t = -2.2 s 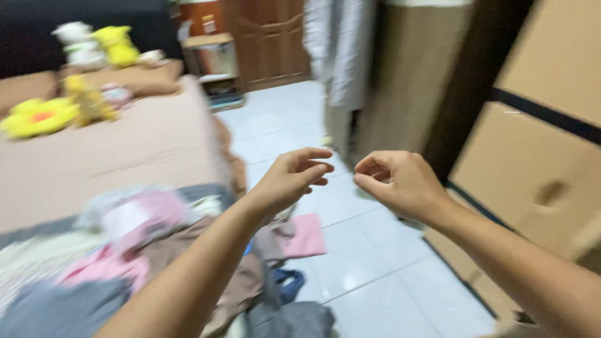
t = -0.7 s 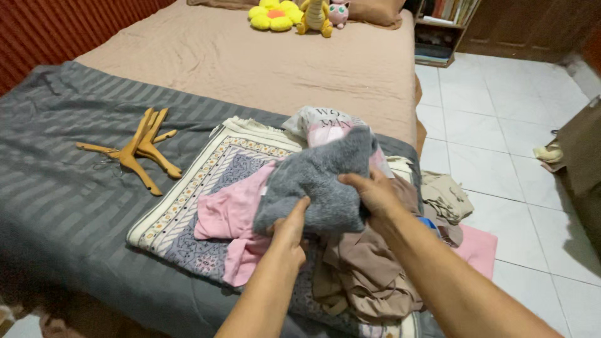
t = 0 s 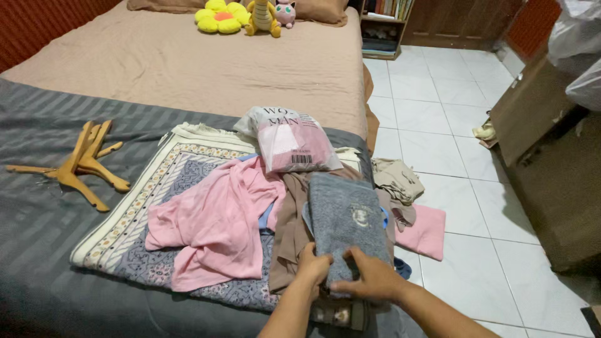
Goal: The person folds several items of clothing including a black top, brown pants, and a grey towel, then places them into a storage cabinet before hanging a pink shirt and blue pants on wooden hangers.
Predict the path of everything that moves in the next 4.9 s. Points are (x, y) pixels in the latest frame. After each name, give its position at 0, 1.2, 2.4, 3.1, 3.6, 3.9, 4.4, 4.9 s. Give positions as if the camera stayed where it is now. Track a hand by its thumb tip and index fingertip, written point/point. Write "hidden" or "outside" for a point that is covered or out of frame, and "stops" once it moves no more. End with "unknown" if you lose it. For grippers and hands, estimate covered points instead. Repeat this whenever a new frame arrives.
folded grey towel: (347, 228) outside hidden hidden hidden hidden hidden hidden
left hand: (330, 258)/(323, 246) outside unknown
right hand: (335, 284)/(345, 252) outside unknown

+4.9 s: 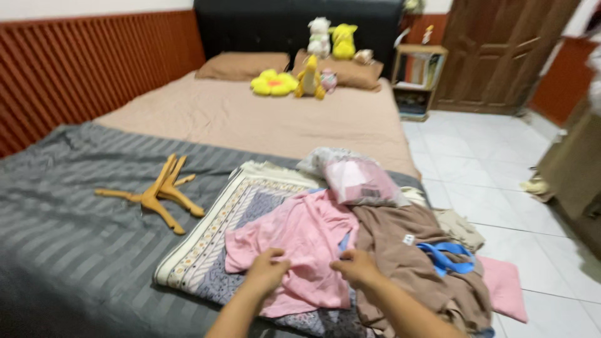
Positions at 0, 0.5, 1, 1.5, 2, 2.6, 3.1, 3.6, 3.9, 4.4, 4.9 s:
pink shirt: (296, 246) (307, 209) (324, 151) (288, 149) (299, 192) (319, 148) (338, 155) (338, 164) (334, 153) (338, 161) (339, 151)
left hand: (290, 263)/(284, 253) (305, 171)/(307, 155) (294, 92)/(274, 76) (189, 119)/(182, 119) (300, 222)/(297, 195) (283, 66)/(279, 67) (352, 120)/(360, 116) (360, 119)/(347, 109) (327, 96)/(330, 104) (319, 140)/(313, 137) (329, 86)/(350, 88)
right hand: (331, 265)/(329, 266) (337, 173)/(330, 136) (394, 79)/(379, 78) (366, 64)/(365, 67) (338, 170)/(340, 165) (355, 126)/(350, 138) (370, 90)/(366, 77) (369, 96)/(361, 81) (386, 93)/(384, 76) (378, 85)/(374, 93) (358, 99)/(357, 107)

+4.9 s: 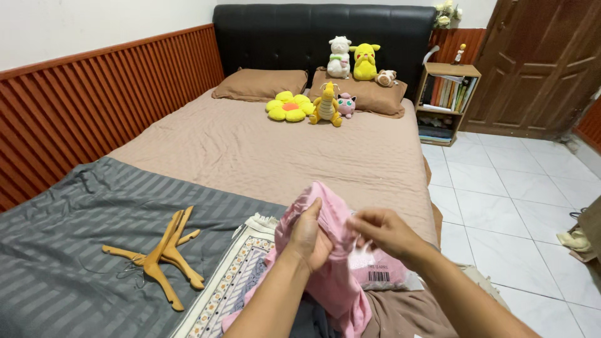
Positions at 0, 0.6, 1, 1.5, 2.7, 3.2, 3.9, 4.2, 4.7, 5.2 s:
pink shirt: (329, 263) (316, 283) (301, 291) (261, 263) (287, 292) (287, 284) (330, 262) (338, 286) (320, 288) (269, 292)
left hand: (318, 198)/(342, 199) (308, 198)/(324, 213) (291, 252)/(301, 233) (235, 176)/(246, 166) (248, 262)/(258, 287) (280, 253)/(284, 243) (342, 218)/(349, 219) (337, 212)/(362, 250) (304, 223)/(325, 239) (227, 246)/(247, 247)
right hand: (347, 226)/(347, 230) (325, 259)/(315, 244) (306, 234)/(306, 241) (300, 286)/(298, 267) (287, 277)/(280, 270) (310, 263)/(300, 261) (329, 277)/(322, 266) (339, 265)/(326, 252) (311, 257)/(294, 240) (318, 238)/(315, 246)

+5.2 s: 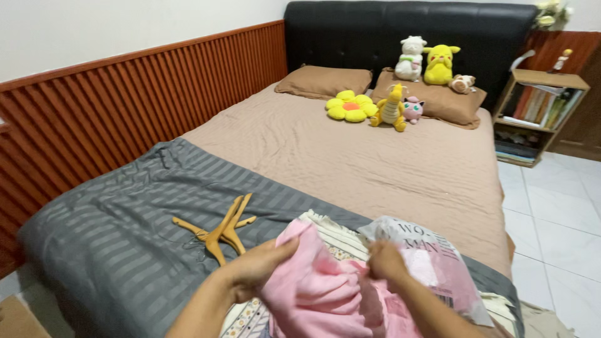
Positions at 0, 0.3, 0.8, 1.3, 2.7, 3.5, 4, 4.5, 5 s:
pink shirt: (324, 291) (297, 282) (304, 277) (310, 278) (338, 299) (355, 298) (352, 300) (344, 297) (342, 299)
left hand: (297, 240)/(312, 244) (270, 231)/(284, 230) (265, 207)/(262, 206) (303, 216)/(324, 213) (301, 317)/(295, 311) (353, 311)/(355, 292) outside (349, 308)/(351, 305) (360, 315)/(353, 315)
right hand: (374, 246)/(370, 254) (323, 294)/(323, 290) (354, 229)/(352, 225) (340, 234)/(342, 224) (399, 325)/(401, 318) (452, 292)/(453, 295) (364, 337)/(353, 295) (376, 289)/(369, 276) (365, 318)/(357, 297)

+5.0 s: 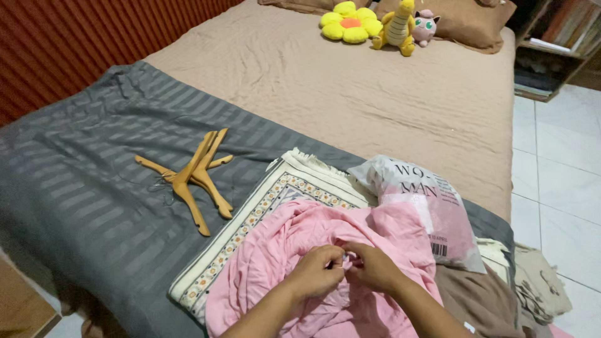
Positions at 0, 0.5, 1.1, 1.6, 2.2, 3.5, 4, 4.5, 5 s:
pink shirt: (319, 268) (326, 271) (300, 212) (304, 181) (285, 163) stops
blue pants: hidden hidden hidden (324, 261) (347, 266) (322, 223) (287, 202) (264, 205) (271, 215)
wooden hanger: (179, 182) (179, 182) (179, 182) (179, 182) (179, 182) (179, 182) (179, 182) (189, 161) (244, 115)
left hand: (344, 269)/(337, 268) (304, 238)/(305, 239) (287, 153)/(276, 142) (253, 178)/(248, 171) (327, 290)/(305, 251) (278, 190)/(276, 206) (184, 209)/(189, 217) (179, 222)/(188, 226) (212, 198)/(221, 204)
right hand: (350, 269)/(343, 247) (307, 239)/(312, 208) (315, 126)/(303, 125) (319, 151)/(337, 131) (343, 223)/(337, 232) (322, 185)/(321, 181) (216, 185)/(218, 181) (209, 213)/(207, 203) (245, 176)/(244, 165)

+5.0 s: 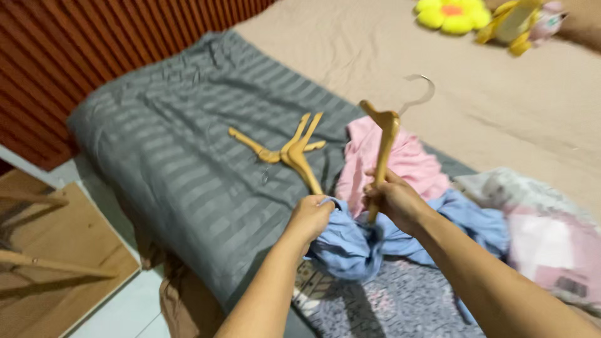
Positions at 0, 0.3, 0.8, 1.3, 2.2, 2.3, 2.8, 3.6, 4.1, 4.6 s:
pink shirt: (394, 167) (394, 167) (394, 167) (394, 167) (394, 167) (394, 167) (394, 167) (400, 196) (417, 202) (430, 200)
blue pants: (399, 237) (434, 249) (494, 262) (580, 244) (558, 250) (561, 254) outside (523, 311) (559, 324) (589, 315)
wooden hanger: (389, 122) (502, 154) outside outside outside outside outside (582, 263) outside outside
left hand: (332, 205)/(337, 212) (370, 180)/(367, 186) (477, 154)/(469, 145) (528, 216)/(532, 191) (438, 205)/(431, 215) (458, 233)/(444, 244) outside/(538, 199) (455, 236)/(454, 227) (542, 227)/(535, 211) (575, 241)/(559, 233)
right hand: (371, 188)/(370, 176) (527, 200)/(520, 236) outside/(594, 274) outside outside outside outside (574, 271)/(559, 271) (574, 248)/(543, 250) outside/(593, 242)

